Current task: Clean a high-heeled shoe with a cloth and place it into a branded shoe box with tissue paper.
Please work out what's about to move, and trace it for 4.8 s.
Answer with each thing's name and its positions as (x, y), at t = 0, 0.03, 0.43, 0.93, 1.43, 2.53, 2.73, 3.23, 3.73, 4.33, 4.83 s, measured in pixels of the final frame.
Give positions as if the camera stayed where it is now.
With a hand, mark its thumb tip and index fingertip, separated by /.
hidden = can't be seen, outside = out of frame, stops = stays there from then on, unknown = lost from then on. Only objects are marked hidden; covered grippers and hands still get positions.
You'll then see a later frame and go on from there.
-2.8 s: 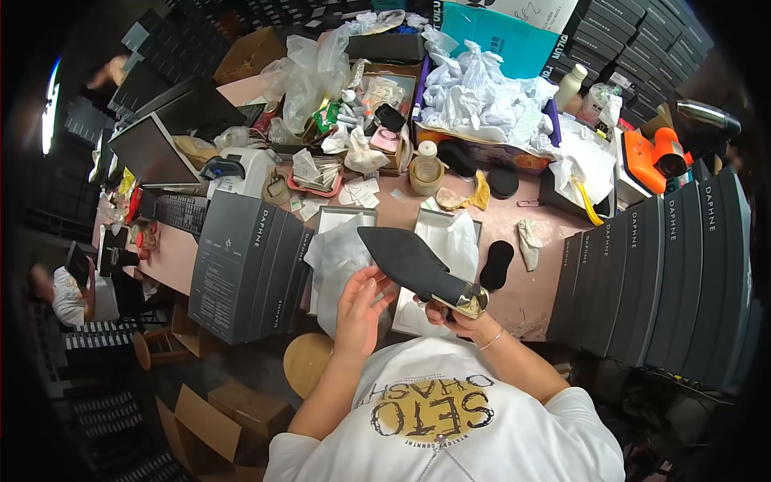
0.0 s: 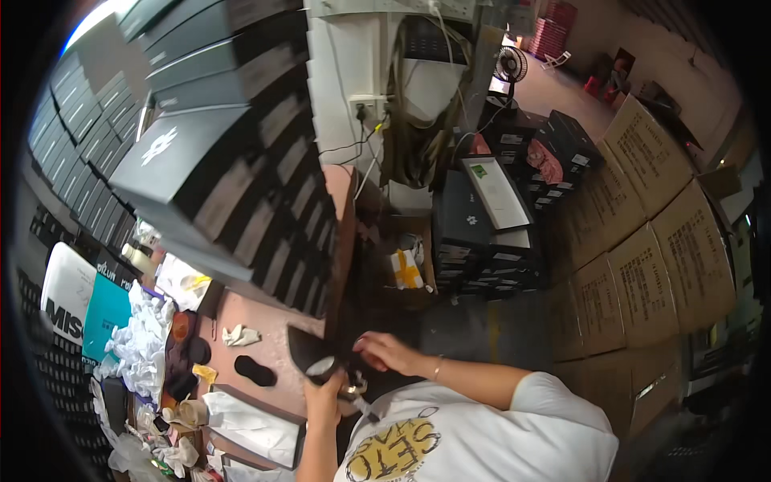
black pointed high-heeled shoe: (320, 364) (337, 347) (411, 249) (483, 184) (566, 199) (588, 206) (589, 208) (592, 213) (596, 218) stops
red lighter: (359, 346) (380, 335) (465, 273) (511, 227) (579, 225) (596, 222) (596, 224) (599, 225) (601, 229) (602, 228) (597, 232)
left hand: (343, 367)/(336, 359) (358, 352)/(350, 344) (424, 261)/(419, 255) (493, 202)/(491, 196) (567, 210)/(565, 203) (592, 216)/(587, 210) (591, 218)/(588, 212) (593, 221)/(590, 215) (596, 224)/(593, 219) stops
right hand: (358, 347)/(353, 353) (379, 333)/(374, 341) (472, 262)/(462, 281) (519, 222)/(509, 235) (583, 219)/(576, 230) (599, 216)/(594, 226) (599, 218)/(594, 227) (602, 220)/(597, 229) (605, 224)/(599, 232) (606, 223)/(600, 231) (601, 227)/(595, 235)

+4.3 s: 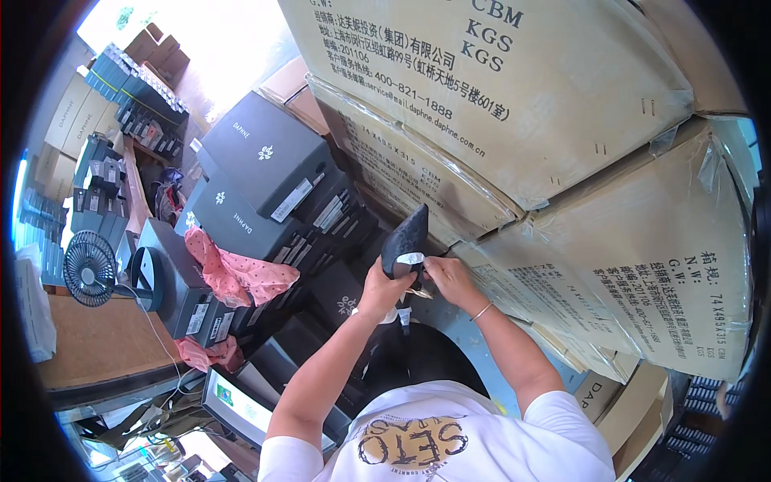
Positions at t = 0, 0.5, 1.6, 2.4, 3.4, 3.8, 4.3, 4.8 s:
black pointed high-heeled shoe: (406, 253) (404, 260) (359, 321) outside outside outside outside outside
red lighter: (426, 272) (425, 279) (410, 350) outside outside outside outside outside
left hand: (413, 275)/(403, 260) (414, 281)/(401, 266) (339, 337)/(383, 302) outside outside outside outside outside
right hand: (429, 261)/(428, 272) (424, 269)/(425, 279) (386, 369)/(404, 356) outside outside outside outside outside

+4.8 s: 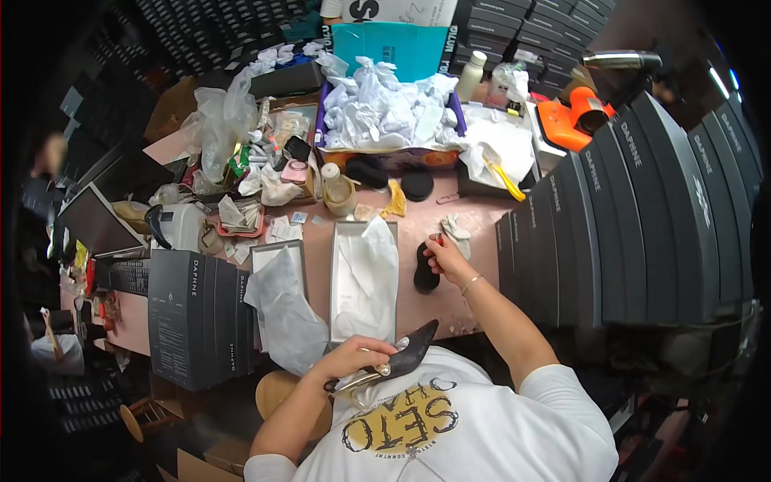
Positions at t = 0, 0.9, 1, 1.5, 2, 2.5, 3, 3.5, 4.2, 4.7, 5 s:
black pointed high-heeled shoe: (399, 358) (406, 339) (404, 340) (397, 345) (399, 339) (391, 349) (429, 367) (435, 365) (436, 369) (438, 376) (439, 376)
red lighter: (440, 241) (379, 208) (379, 208) (378, 208) (303, 227) hidden hidden hidden hidden hidden hidden
pink metal thread snips: (448, 199) (457, 204) (457, 198) (379, 203) (298, 227) (295, 228) (466, 349) (463, 346) (466, 347) (463, 357) (462, 360)
left hand: (384, 362)/(395, 357) (389, 347)/(403, 339) (386, 348)/(400, 340) (383, 353)/(395, 346) (387, 343)/(402, 338) (375, 359)/(388, 350) (416, 367)/(429, 360) (425, 365)/(437, 358) (424, 370)/(435, 363) (430, 377)/(439, 369) (430, 378)/(438, 370)
right hand: (425, 240)/(426, 240) (465, 213)/(467, 209) (454, 208)/(454, 206) (384, 212)/(387, 207) (309, 232)/(309, 223) (311, 230)/(316, 232) (461, 366)/(457, 343) (462, 362)/(456, 344) (463, 364)/(459, 344) (462, 372)/(456, 355) (462, 373)/(456, 356)

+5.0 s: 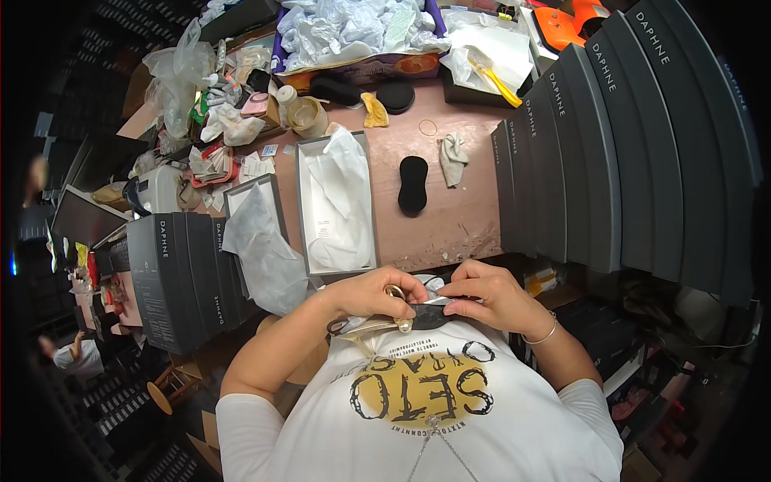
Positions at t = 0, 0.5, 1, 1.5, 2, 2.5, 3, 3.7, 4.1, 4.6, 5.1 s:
black pointed high-heeled shoe: (423, 317) (425, 319) (425, 320) (425, 318) (425, 321) (410, 302) (410, 303) (412, 306) (414, 308) stops
pink metal thread snips: (442, 301) (440, 304) (438, 303) (441, 301) (441, 304) (450, 284) (437, 282) (438, 284) (438, 285) (436, 288) (431, 291)
left hand: (411, 320)/(423, 309) (414, 323)/(424, 312) (415, 324)/(424, 312) (416, 322)/(424, 312) (417, 324)/(424, 314) (396, 301)/(411, 292) (395, 301)/(408, 292) (398, 306)/(412, 296) (401, 309)/(410, 297) (405, 314)/(411, 301) (409, 316)/(410, 302)
right hand: (449, 314)/(443, 292) (448, 317)/(441, 296) (450, 313)/(444, 295) (450, 313)/(442, 294) (451, 313)/(445, 295) (451, 298)/(449, 275) (438, 298)/(435, 278) (439, 299)/(437, 281) (441, 301)/(440, 283) stops

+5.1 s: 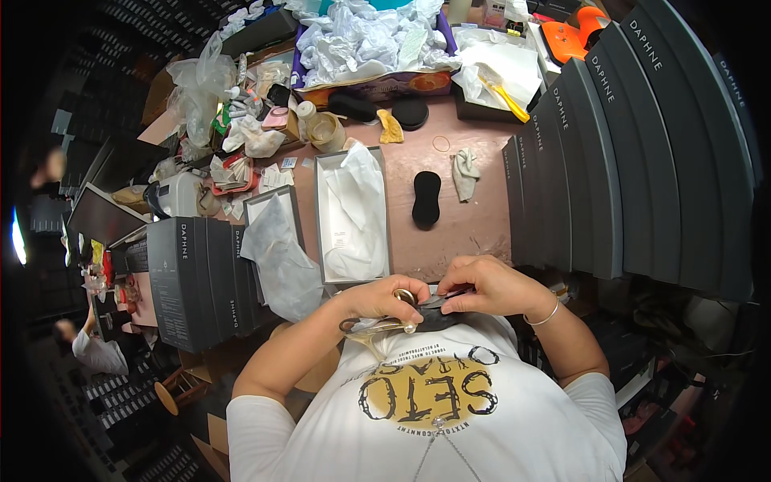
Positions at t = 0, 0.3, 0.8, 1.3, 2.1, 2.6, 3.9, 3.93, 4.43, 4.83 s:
black pointed high-heeled shoe: (428, 319) (428, 320) (428, 320) (429, 313) (422, 315) (427, 313) (326, 242) (325, 240) (292, 250) (267, 256)
pink metal thread snips: (441, 299) (439, 298) (443, 298) (462, 273) (445, 294) (445, 287) (415, 187) (417, 175) (405, 152) (405, 152)
left hand: (419, 323)/(421, 309) (419, 322)/(422, 310) (420, 323)/(422, 310) (415, 319)/(427, 307) (409, 317)/(423, 304) (411, 315)/(423, 303) (324, 239)/(323, 228) (320, 234)/(320, 227) (277, 245)/(290, 221) (257, 245)/(274, 217)
right hand: (447, 313)/(445, 294) (447, 311)/(445, 294) (448, 313)/(445, 295) (460, 290)/(458, 270) (448, 309)/(446, 292) (450, 293)/(451, 279) (402, 189)/(405, 191) (409, 182)/(413, 183) (366, 195)/(362, 176) (370, 263)/(368, 258)

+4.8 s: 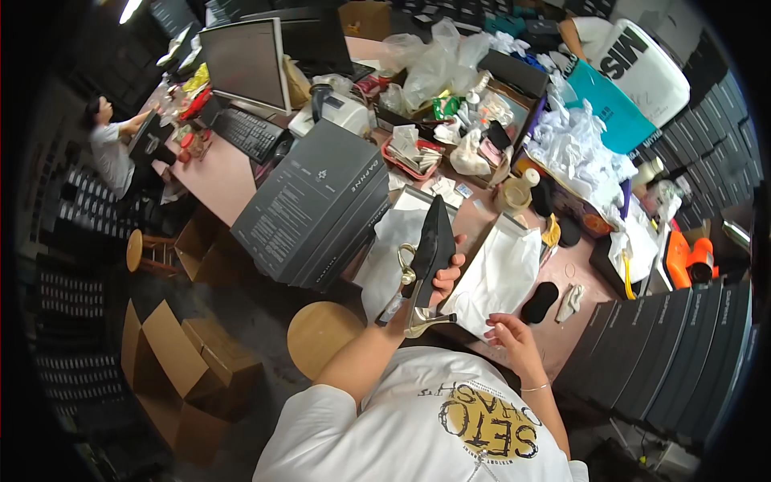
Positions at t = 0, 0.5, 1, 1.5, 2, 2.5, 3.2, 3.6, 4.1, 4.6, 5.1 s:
black pointed high-heeled shoe: (430, 259) (500, 323) (546, 379) (542, 365) (552, 408) (498, 462) (512, 372) (540, 392) (551, 349) (563, 343) (563, 343)
white translucent shoe bag: (498, 277) (498, 277) (498, 277) (497, 278) (558, 300) (534, 401) (513, 357) (553, 374) (559, 341) (565, 337) (565, 337)
shoe wrapped in white bag: (390, 259) (390, 259) (390, 259) (390, 259) (390, 259) (390, 259) (390, 259) (390, 259) (398, 264) (404, 257) (407, 275)
left hand: (431, 245)/(462, 236) (499, 336)/(487, 305) (498, 233)/(494, 220) (519, 238)/(516, 233) (521, 295)/(506, 292) (481, 409)/(505, 403) (492, 421)/(522, 425) (503, 449)/(537, 456) (413, 331)/(407, 291) (384, 290)/(389, 272) (354, 299)/(364, 296)
right hand: (496, 324)/(489, 318) (469, 364)/(520, 327) (528, 402)/(510, 390) (523, 388)/(504, 374) (547, 420)/(531, 405) (494, 464)/(490, 445) (515, 369)/(509, 353) (536, 369)/(533, 354) (512, 372)/(521, 358) (420, 307)/(423, 267) (427, 275)/(421, 253)

